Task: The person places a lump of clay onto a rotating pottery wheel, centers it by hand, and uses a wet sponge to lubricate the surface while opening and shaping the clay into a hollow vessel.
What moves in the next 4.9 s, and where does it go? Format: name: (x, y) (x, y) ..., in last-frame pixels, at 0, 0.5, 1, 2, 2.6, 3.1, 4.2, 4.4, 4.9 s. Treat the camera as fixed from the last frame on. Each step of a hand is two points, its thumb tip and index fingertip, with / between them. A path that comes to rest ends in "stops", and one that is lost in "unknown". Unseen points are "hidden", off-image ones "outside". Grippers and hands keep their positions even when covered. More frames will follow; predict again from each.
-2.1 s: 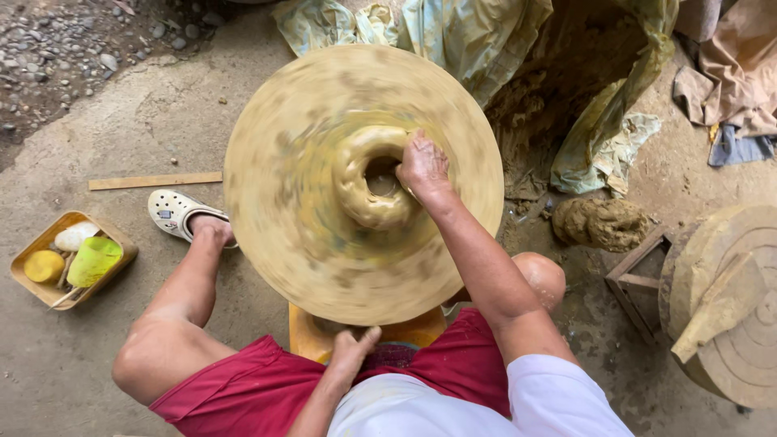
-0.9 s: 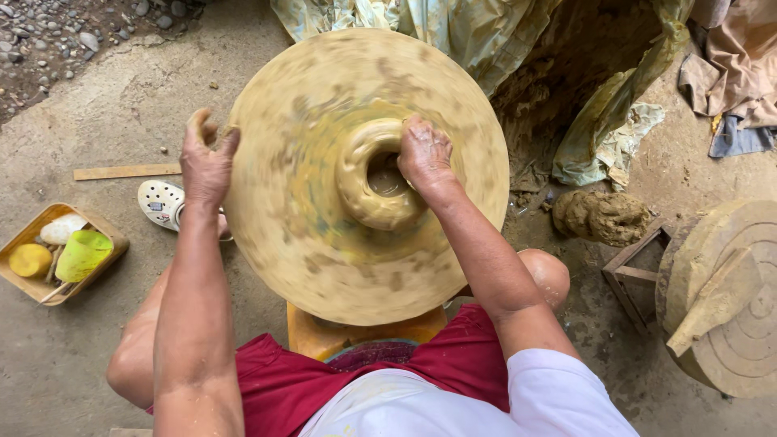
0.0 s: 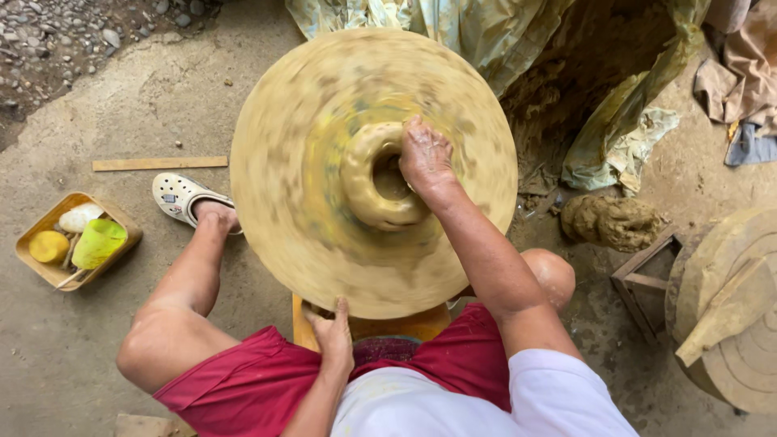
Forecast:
large round pottery wheel: (374, 175) (369, 175) (375, 175) (428, 250) stops
hollow wet clay vessel: (388, 176) (381, 171) (385, 179) (442, 268) stops
wet red cloth strip: hidden hidden hidden (520, 343) (520, 343) (520, 343) (527, 361) hidden hidden
left hand: (328, 284)/(286, 284) (294, 270)/(275, 264) (329, 310)/(298, 300) (276, 398)/(269, 377) (285, 402)/(281, 379) (311, 406)/(306, 382) (343, 403)/(341, 381) (345, 407)/(344, 383) (338, 409)/(340, 385)
right hand: (413, 150)/(417, 130) (411, 149)/(418, 126) (406, 158)/(417, 127) (475, 335)/(480, 329) (477, 347)/(502, 343) (472, 359)/(485, 351) (511, 357)/(518, 344) (465, 333)/(466, 324) (482, 328)/(479, 331)

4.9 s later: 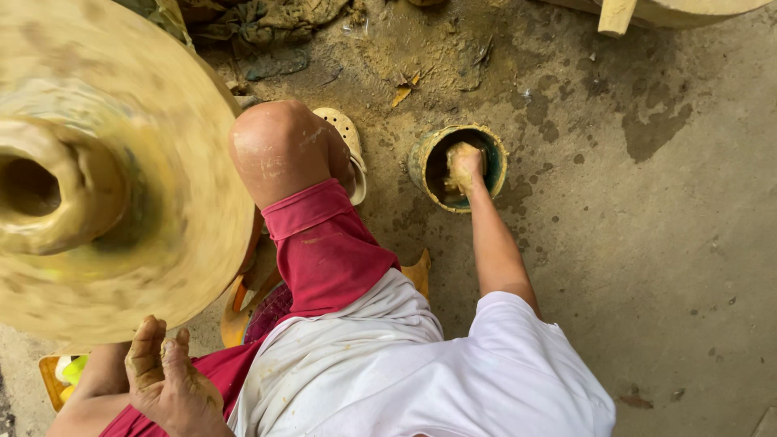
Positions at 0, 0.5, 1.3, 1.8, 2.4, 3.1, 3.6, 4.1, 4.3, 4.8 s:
large round pottery wheel: (67, 168) (67, 168) (67, 168) (67, 168) (67, 168) (67, 168) (67, 168) (131, 130) stops
hollow wet clay vessel: (46, 186) (46, 186) (46, 186) (46, 186) (46, 186) (46, 186) (46, 186) (46, 186) (46, 186) (130, 117)
wet red cloth strip: hidden hidden (452, 153) (488, 175) (504, 235) (584, 101) outside outside outside (87, 112)
left hand: (171, 344)/(148, 328) (167, 348)/(139, 336) (163, 343)/(138, 331) (353, 284)/(356, 261) (528, 207)/(529, 205) (597, 120)/(602, 107) (137, 165)/(57, 142) (169, 252)/(154, 268) (199, 244)/(186, 266) (71, 211)/(63, 224)
right hand: (452, 150)/(451, 155) (447, 160)/(444, 159) (460, 142)/(455, 132) (482, 177)/(484, 157) (464, 215)/(486, 195) (462, 196)/(496, 155) outside outside outside (97, 97)/(81, 36)

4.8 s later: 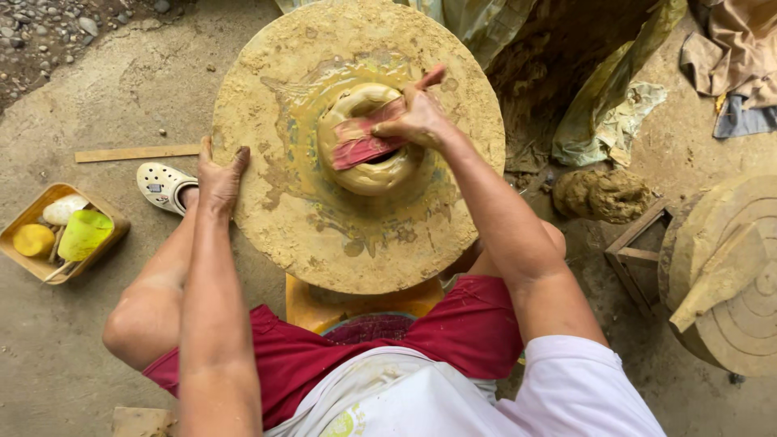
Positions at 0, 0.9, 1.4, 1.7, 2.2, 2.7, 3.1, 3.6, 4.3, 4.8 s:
left hand: (249, 149)/(206, 136) (245, 203)/(225, 206) (298, 253)/(278, 253) (242, 226)/(236, 227) (238, 174)/(204, 168) (315, 259)/(318, 280) (304, 255)/(276, 254) (337, 268)/(328, 273) (308, 204)/(311, 193) (333, 276)/(335, 275)
right hand: (386, 125)/(408, 82) (389, 127)/(403, 102) stops

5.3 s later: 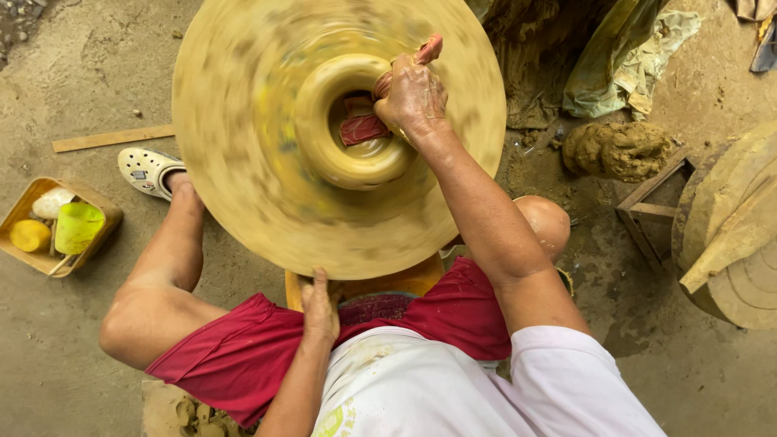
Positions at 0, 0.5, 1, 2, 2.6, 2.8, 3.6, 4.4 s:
left hand: (315, 263)/(317, 268) (230, 216)/(224, 225) (375, 292)/(382, 282) (387, 295)/(382, 280) (207, 167)/(197, 161) (356, 267)/(356, 269) (251, 211)/(253, 213) (392, 294)/(391, 280)

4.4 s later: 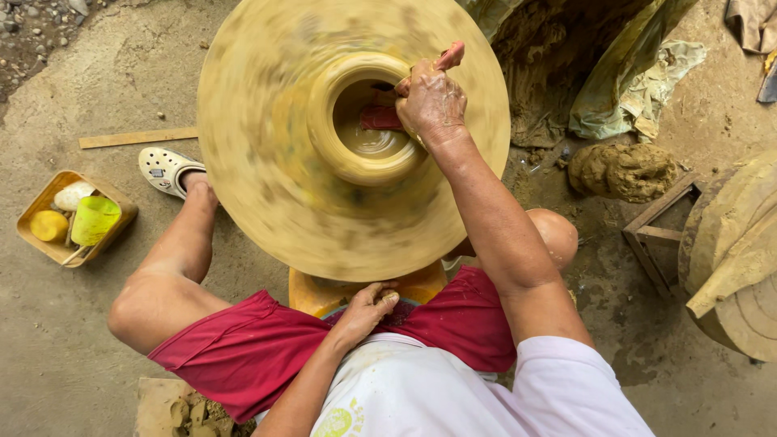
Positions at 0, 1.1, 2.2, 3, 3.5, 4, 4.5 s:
wet red cloth strip: (388, 114) (396, 107) (392, 103) (390, 100) (391, 93) stops
left hand: (397, 298)/(397, 286) (261, 202)/(244, 205) (222, 179)/(204, 174) (369, 271)/(367, 269) (392, 294)/(396, 284) (390, 296)/(394, 282) (196, 110)/(173, 101)
right hand: (405, 94)/(417, 82) (413, 82)/(423, 74) (412, 79)/(425, 76) (410, 73)/(422, 72) (411, 75)/(424, 72) stops

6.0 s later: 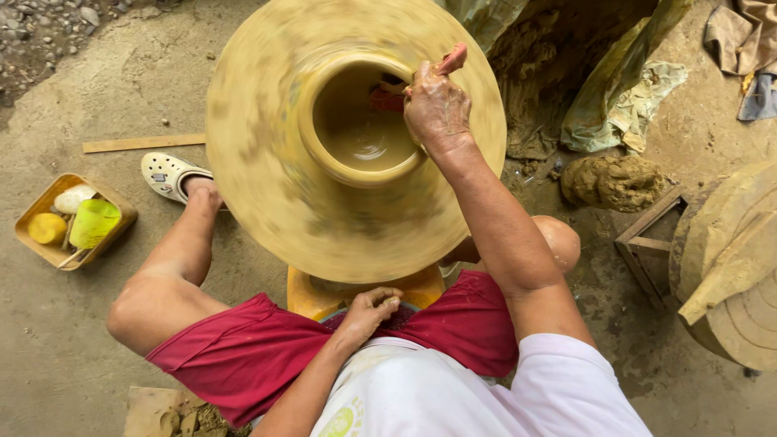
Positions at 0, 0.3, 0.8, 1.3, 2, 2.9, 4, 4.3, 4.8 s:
wet red cloth strip: (393, 98) (395, 94) (395, 84) (395, 86) (398, 80) (398, 90) (403, 105) (401, 102) (412, 102)
left hand: (392, 293)/(392, 287) (400, 302)/(402, 288) (240, 192)/(223, 185) (397, 296)/(396, 282) (395, 301)/(394, 286) (392, 295)/(389, 281) stops
right hand: (409, 87)/(423, 81) (412, 82)/(425, 80) (416, 74)/(430, 71) (414, 76)/(427, 72) (422, 74)/(432, 70) (413, 80)/(432, 70) (420, 95)/(438, 75) (420, 96)/(440, 73) (430, 86)/(461, 59)

